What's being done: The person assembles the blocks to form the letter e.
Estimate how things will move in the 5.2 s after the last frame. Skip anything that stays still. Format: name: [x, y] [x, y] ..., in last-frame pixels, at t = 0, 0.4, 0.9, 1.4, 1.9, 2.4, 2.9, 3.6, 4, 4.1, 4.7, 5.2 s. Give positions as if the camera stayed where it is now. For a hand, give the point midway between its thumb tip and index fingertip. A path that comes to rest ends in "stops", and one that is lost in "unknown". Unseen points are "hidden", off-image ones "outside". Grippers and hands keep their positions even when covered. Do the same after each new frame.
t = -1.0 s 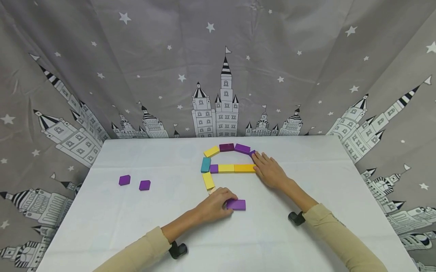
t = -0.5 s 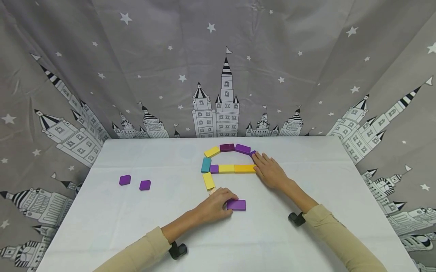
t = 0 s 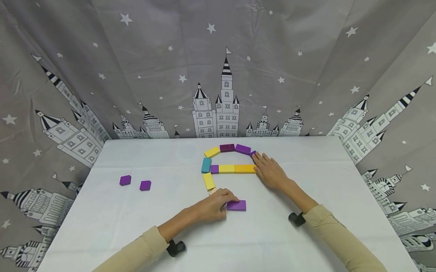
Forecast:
small purple square block: [145, 185] [145, 185] [145, 185] [145, 185] [145, 185] [147, 185] [187, 183] [244, 199] [250, 200] stops
left hand: [224, 205] [224, 204] [221, 200] [169, 185] [132, 187] [138, 186] [178, 185] [234, 201] [241, 202] stops

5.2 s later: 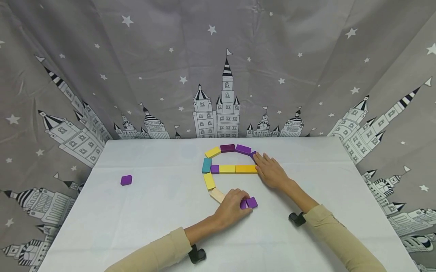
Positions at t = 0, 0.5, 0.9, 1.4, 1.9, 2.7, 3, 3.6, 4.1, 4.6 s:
small purple square block: [126, 180] [126, 180] [126, 180] [126, 180] [126, 180] [131, 177] [157, 172] [221, 180] [249, 191] [260, 197]
left hand: [243, 204] [243, 203] [230, 193] [164, 177] [123, 179] [123, 177] [147, 174] [212, 181] [240, 192] [250, 198]

